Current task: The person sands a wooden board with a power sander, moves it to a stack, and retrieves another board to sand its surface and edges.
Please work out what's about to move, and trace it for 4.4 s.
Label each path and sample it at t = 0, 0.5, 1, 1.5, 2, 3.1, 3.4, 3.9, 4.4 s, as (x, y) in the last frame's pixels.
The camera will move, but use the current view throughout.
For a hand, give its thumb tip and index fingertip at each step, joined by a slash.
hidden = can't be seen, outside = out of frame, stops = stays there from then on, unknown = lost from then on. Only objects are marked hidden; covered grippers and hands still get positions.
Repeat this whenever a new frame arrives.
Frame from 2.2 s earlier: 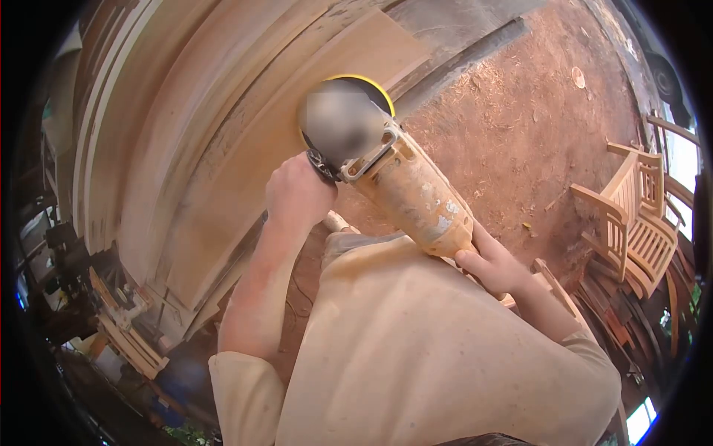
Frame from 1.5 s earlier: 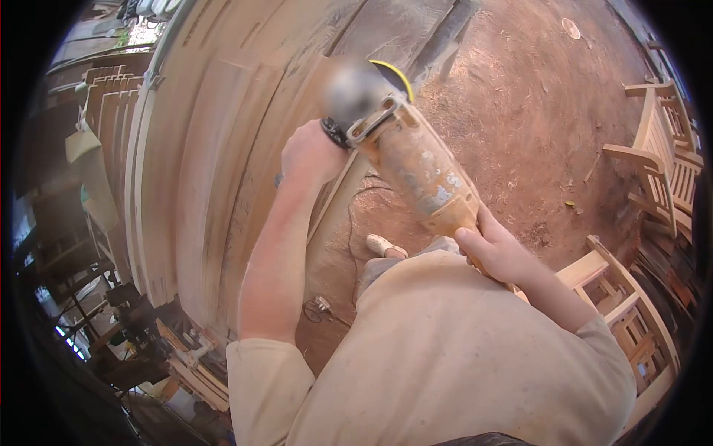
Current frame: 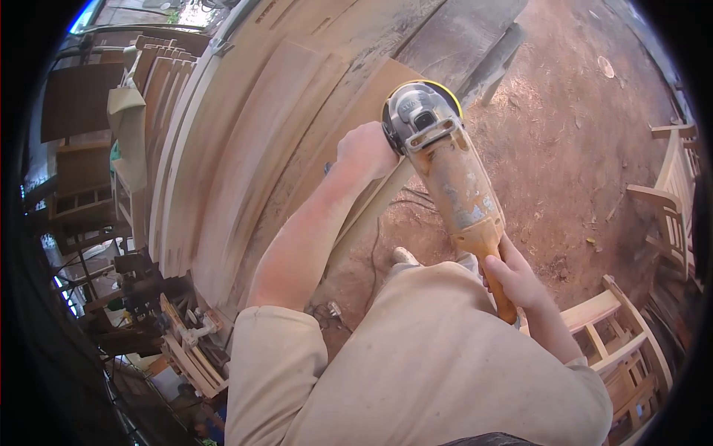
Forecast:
orange power sander: (453, 184) (360, 259) (302, 314) (278, 325) (278, 334) (363, 278) (426, 220) (476, 144) (384, 222)
left hand: (394, 146)/(381, 146) (315, 266)/(313, 263) (280, 322)/(282, 320) (268, 337)/(269, 334) (271, 343)/(271, 340) (320, 282)/(318, 280) (361, 212)/(356, 212) (418, 108)/(407, 101) (331, 225)/(331, 218)
right hand: (486, 257)/(484, 224) (408, 310)/(408, 280) (338, 334)/(340, 309) (299, 337)/(305, 322) (293, 347)/(301, 329) (407, 320)/(415, 285) (475, 276)/(474, 249) (514, 207)/(505, 213) (447, 260)/(445, 257)

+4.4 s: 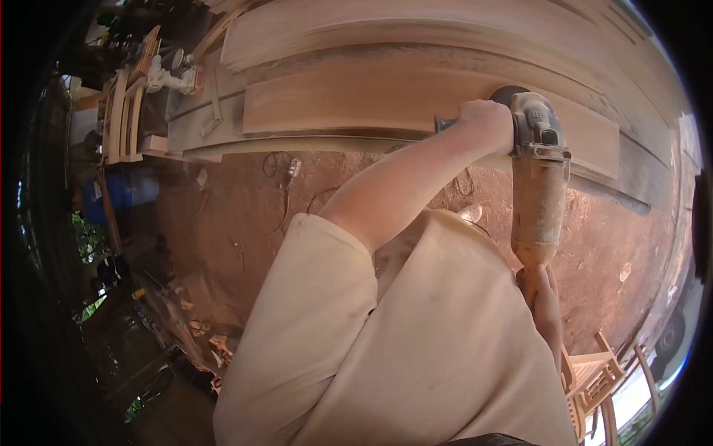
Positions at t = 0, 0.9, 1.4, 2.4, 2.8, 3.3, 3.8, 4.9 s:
orange power sander: (539, 190) (315, 138) (283, 131) (497, 163) (544, 166) (490, 132) (311, 106) (233, 98)
left hand: (499, 137)/(495, 129) (274, 138)/(277, 131) (250, 143)/(254, 131) (470, 103)/(475, 98) (544, 84)/(547, 76) (465, 66)/(465, 61) (284, 93)/(284, 92) (219, 100)/(220, 98)
right hand: (542, 260)/(530, 253) (346, 178)/(352, 170) (302, 158)/(322, 154) (474, 240)/(475, 224) (502, 238)/(491, 223) (469, 203)/(460, 197) (320, 160)/(335, 156) (221, 114)/(239, 117)

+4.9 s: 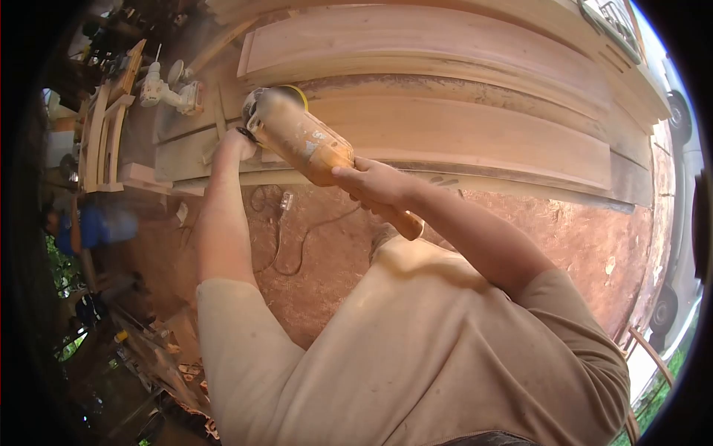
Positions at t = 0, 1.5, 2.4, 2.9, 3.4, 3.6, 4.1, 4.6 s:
orange power sander: (299, 139) (526, 182) (629, 211) (590, 155) (650, 206) (652, 195) (649, 178) (641, 179)
pale wooden board: (435, 132) (435, 132) (435, 132) (435, 132) (435, 132) (435, 132) (435, 132) (398, 124)
left hand: (253, 138)/(251, 136) (424, 127)/(428, 117) (572, 126)/(569, 116) (525, 153)/(518, 145) (645, 190)/(641, 187) (656, 162)/(657, 162) (642, 239)/(620, 230) (521, 114)/(498, 115)
right hand: (334, 166)/(338, 171) (508, 241)/(493, 229) (567, 265)/(543, 261) (565, 270)/(550, 266) (583, 252)/(584, 241) (575, 228)/(586, 223) (594, 235)/(594, 226) (598, 219)/(603, 211)

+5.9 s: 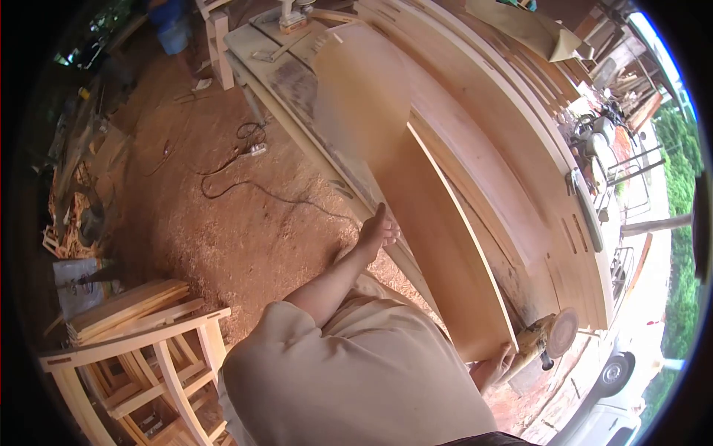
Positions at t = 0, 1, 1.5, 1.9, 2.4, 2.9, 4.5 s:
pale wooden board: (429, 217) (464, 134) (450, 121) (429, 96) stops
left hand: (382, 201)/(397, 220) (454, 127)/(462, 136) (314, 204)/(328, 223) (265, 312)/(266, 321) (233, 313)/(245, 321) (193, 331)/(207, 336) (92, 297)/(96, 301)
right hand: (510, 343)/(504, 336) (574, 262)/(571, 261) (543, 249)/(541, 257) (541, 250)/(540, 256) (446, 255)/(449, 251) (319, 261)/(325, 261) (142, 206)/(148, 204)

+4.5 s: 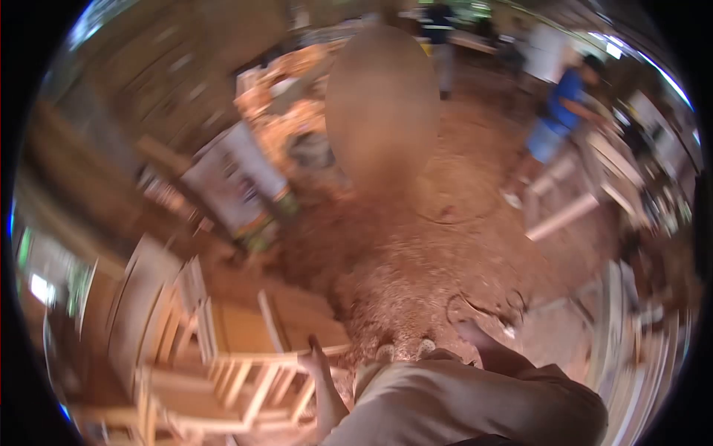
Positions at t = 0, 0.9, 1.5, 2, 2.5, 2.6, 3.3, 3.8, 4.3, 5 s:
orange-toned wooden board with dark streak: (303, 321) (475, 309) (554, 436) outside outside outside outside outside outside outside
left hand: (311, 332)/(305, 331) (479, 352)/(474, 343) (602, 433)/(608, 418) (587, 419)/(584, 416) (576, 444)/outside outside outside unknown
right hand: (454, 325)/(456, 326) outside outside outside outside outside unknown

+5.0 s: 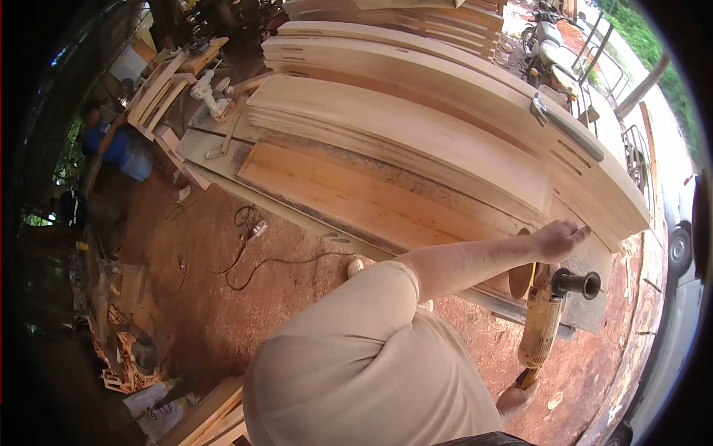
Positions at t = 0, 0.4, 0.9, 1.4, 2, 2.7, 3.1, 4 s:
orange power sander: (541, 314) (520, 315) (475, 312) (366, 241) (350, 229) (481, 283) (509, 293) (502, 294)
left hand: (588, 230)/(572, 248) (502, 290)/(491, 281) (427, 282)/(428, 274) (315, 222)/(314, 215) (316, 203)/(306, 200) (472, 228)/(468, 220) (507, 240)/(504, 233) (497, 240)/(496, 235)
right hand: (524, 375)/(536, 375) (514, 380)/(527, 373) (452, 392)/(463, 379) (374, 319)/(385, 310) (376, 298)/(372, 289) (460, 355)/(455, 344) (485, 359)/(475, 354) (474, 361)/(466, 352)

